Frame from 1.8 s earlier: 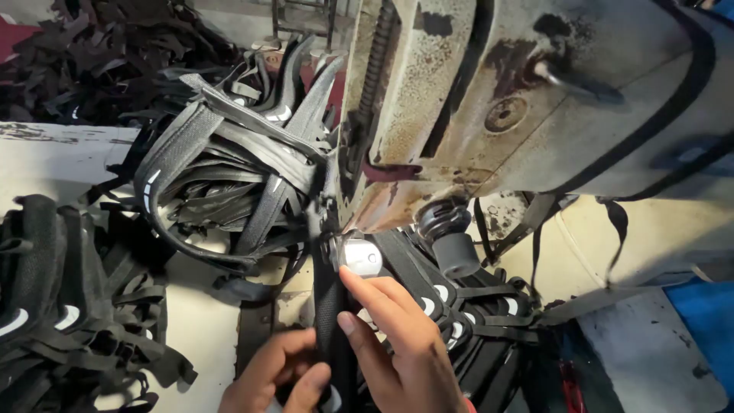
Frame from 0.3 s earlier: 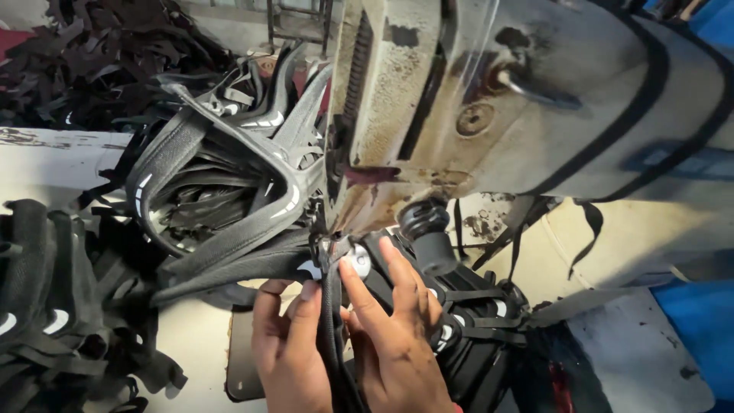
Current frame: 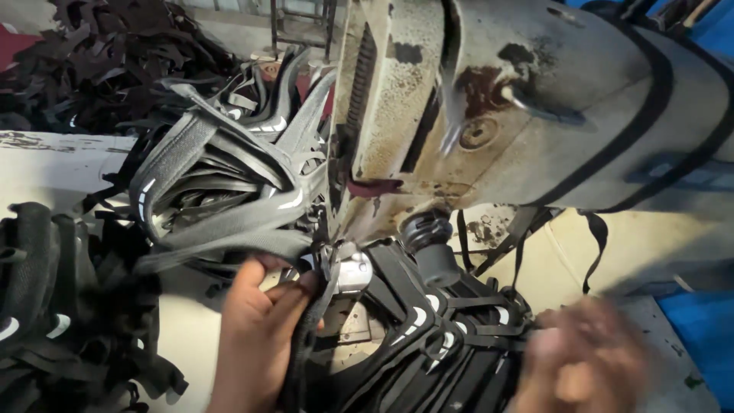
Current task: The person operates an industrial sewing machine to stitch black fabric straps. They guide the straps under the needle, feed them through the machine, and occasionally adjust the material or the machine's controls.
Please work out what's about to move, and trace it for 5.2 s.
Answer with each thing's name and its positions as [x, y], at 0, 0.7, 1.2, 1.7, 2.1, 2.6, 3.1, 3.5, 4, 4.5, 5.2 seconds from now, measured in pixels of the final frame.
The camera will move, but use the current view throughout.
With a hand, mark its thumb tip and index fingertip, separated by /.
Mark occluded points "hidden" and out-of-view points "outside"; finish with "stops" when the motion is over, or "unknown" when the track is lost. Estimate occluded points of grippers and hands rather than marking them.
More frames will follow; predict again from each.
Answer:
black V-shaped strap with white mark: [307, 262] [302, 266] [302, 265] [299, 236] [296, 215] [270, 222] stops
black V-shaped strap with white mark: hidden hidden hidden hidden hidden [372, 375] [336, 374] [333, 395] [321, 358] [309, 278] [307, 265]
left hand: [310, 286]/[297, 271] [292, 300]/[294, 269] [318, 300]/[305, 280] [338, 404]/[309, 345] [322, 330]/[310, 281] [344, 365]/[331, 301] [316, 341]/[305, 294] [312, 314]/[293, 259] [305, 379]/[303, 316] [296, 289]/[316, 253] [316, 295]/[299, 269]
right hand: [546, 335]/[547, 328] [639, 280]/[660, 266] [338, 343]/[341, 286] [342, 331]/[332, 286] [388, 294]/[393, 259] [363, 378]/[394, 349] [350, 342]/[339, 302] [344, 333]/[328, 288] [334, 356]/[332, 294] [357, 334]/[333, 295] [416, 353]/[411, 324]

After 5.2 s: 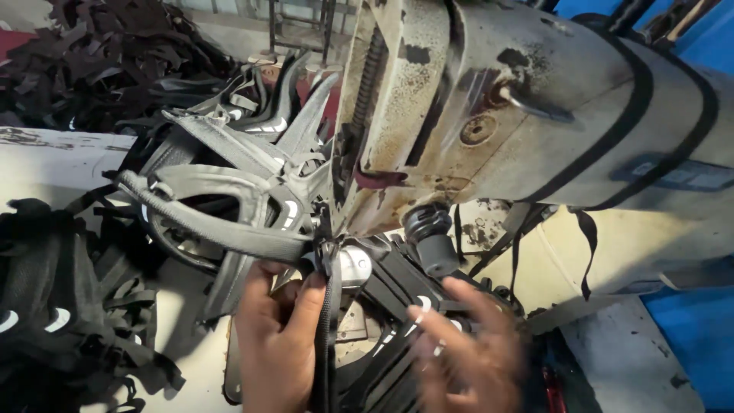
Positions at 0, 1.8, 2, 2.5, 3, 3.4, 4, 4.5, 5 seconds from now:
black V-shaped strap with white mark: [310, 262] [299, 218] [294, 205] [290, 203] [246, 233] stops
black V-shaped strap with white mark: hidden hidden hidden hidden [397, 386] [331, 377] [333, 396] [320, 332] [309, 268]
right hand: [416, 347]/[411, 319] [340, 334]/[330, 284] [339, 338]/[330, 287] [367, 303]/[367, 266] [383, 369]/[398, 340] [347, 343]/[338, 304] [339, 335]/[333, 283] [339, 338]/[332, 289] [351, 321]/[340, 276]

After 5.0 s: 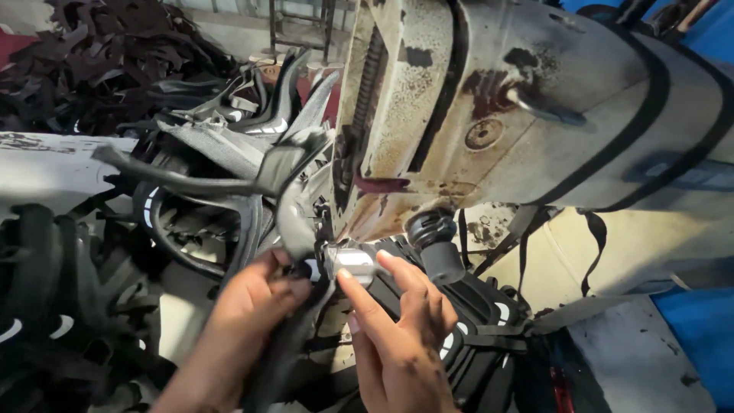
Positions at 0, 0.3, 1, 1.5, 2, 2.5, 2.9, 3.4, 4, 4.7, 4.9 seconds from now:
black V-shaped strap with white mark: [310, 271] [315, 281] [308, 265] [311, 267] [313, 266] [301, 239] [289, 241] [279, 260] stops
black V-shaped strap with white mark: hidden hidden hidden hidden hidden hidden hidden [344, 390] [342, 398] [321, 337] [316, 289]
left hand: [303, 291]/[315, 257] [326, 312]/[303, 276] [299, 297]/[312, 265] [307, 296]/[308, 270] [318, 321]/[309, 286] [320, 351]/[300, 300] [309, 281]/[317, 234] [333, 333]/[306, 276] [311, 303]/[298, 261] [301, 355]/[312, 289] [298, 297]/[306, 247]
right hand: [353, 325]/[341, 279] [360, 333]/[345, 274] [621, 299]/[656, 282] [524, 330]/[533, 297] [341, 340]/[334, 287] [358, 333]/[347, 289] [401, 308]/[400, 281] [356, 369]/[359, 322] [345, 340]/[334, 288] [341, 345]/[335, 292] [347, 331]/[336, 293]

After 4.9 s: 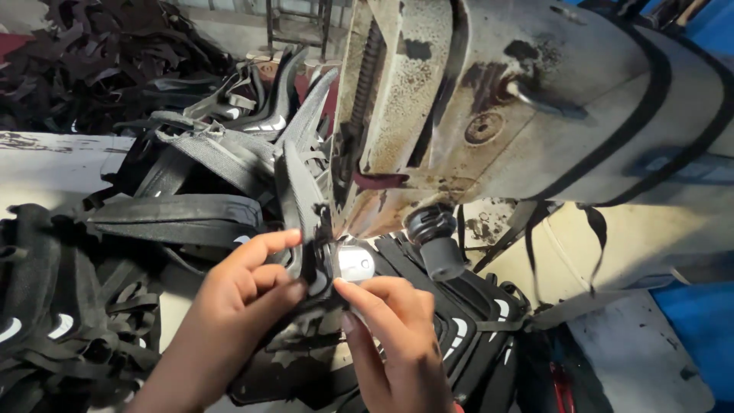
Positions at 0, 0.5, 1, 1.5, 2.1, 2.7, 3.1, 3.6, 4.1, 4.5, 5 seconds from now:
black V-shaped strap with white mark: [317, 285] [316, 273] [310, 260] [311, 271] [316, 268] [298, 229] [297, 214] [290, 215] stops
black V-shaped strap with white mark: hidden hidden hidden hidden hidden hidden hidden [359, 383] [337, 391] [340, 410] [321, 343]
left hand: [298, 293]/[306, 243] [321, 306]/[309, 280] [309, 286]/[311, 270] [300, 299]/[307, 277] [318, 311]/[306, 285] [321, 363]/[298, 318] [311, 288]/[304, 247] [338, 349]/[335, 318] [322, 342]/[305, 283] [313, 315]/[297, 266] [304, 367]/[307, 306]
right hand: [347, 326]/[336, 288] [355, 321]/[349, 266] [600, 298]/[625, 288] [604, 280]/[638, 266] [340, 335]/[336, 282] [357, 351]/[350, 303] [384, 325]/[374, 281] [353, 383]/[362, 352] [349, 342]/[337, 297] [340, 328]/[331, 283] [339, 338]/[332, 290]

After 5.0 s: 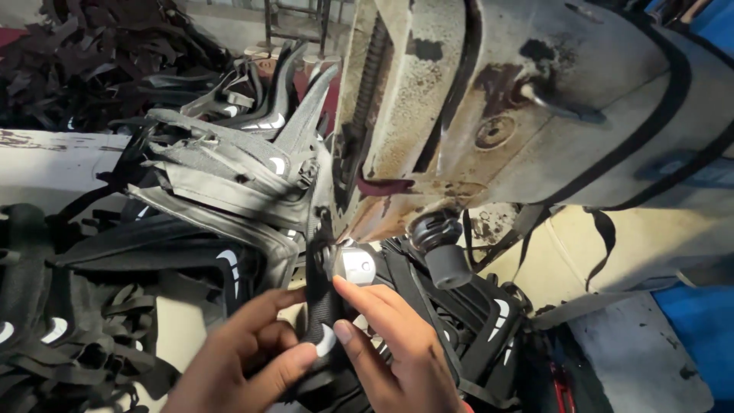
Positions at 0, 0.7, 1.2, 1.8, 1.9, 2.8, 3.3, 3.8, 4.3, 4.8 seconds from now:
black V-shaped strap with white mark: [325, 340] [317, 268] [313, 259] [310, 262] [311, 258] [303, 218] [281, 163] [298, 125] stops
left hand: [306, 364]/[309, 302] [324, 298]/[310, 265] [306, 286]/[318, 257] [306, 291]/[317, 264] [314, 287]/[313, 263] [329, 378]/[308, 324] [318, 288]/[312, 243] [331, 334]/[309, 280] [319, 298]/[310, 262] [324, 314]/[299, 256]
right hand: [342, 335]/[335, 286] [354, 313]/[344, 259] [641, 288]/[674, 272] [627, 285]/[640, 273] [508, 326]/[500, 297] [350, 332]/[342, 283] [405, 316]/[406, 278] [361, 350]/[354, 306] [349, 322]/[334, 284] [347, 324]/[335, 287]

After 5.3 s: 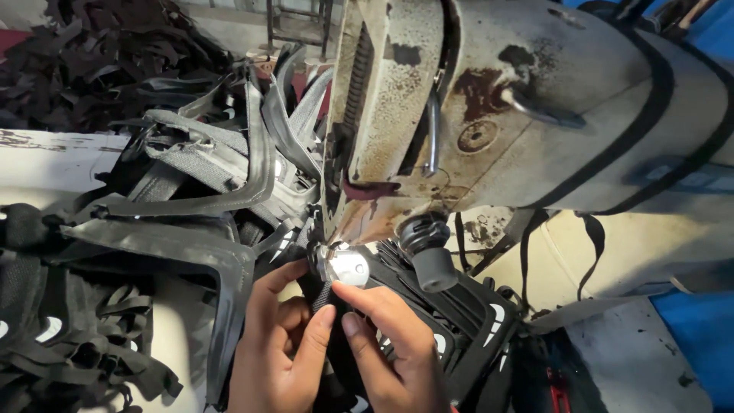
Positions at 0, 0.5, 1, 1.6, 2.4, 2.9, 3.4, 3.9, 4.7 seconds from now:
black V-shaped strap with white mark: [353, 402] [327, 398] [314, 316] [310, 276] [305, 264] [310, 274] [313, 262] [304, 257] [300, 225]
left hand: [323, 323]/[298, 267] [312, 350]/[304, 295] [298, 333]/[308, 280] [303, 308]/[295, 277] [307, 287]/[308, 271] [295, 302]/[301, 269] [315, 292]/[307, 267] [307, 301]/[298, 268] [319, 307]/[315, 255]
right hand: [348, 330]/[333, 293] [337, 335]/[325, 288] [340, 331]/[330, 289] [353, 320]/[338, 264] [630, 312]/[656, 296] [618, 298]/[658, 285] [393, 368]/[396, 315] [331, 339]/[326, 282] [352, 329]/[339, 287]

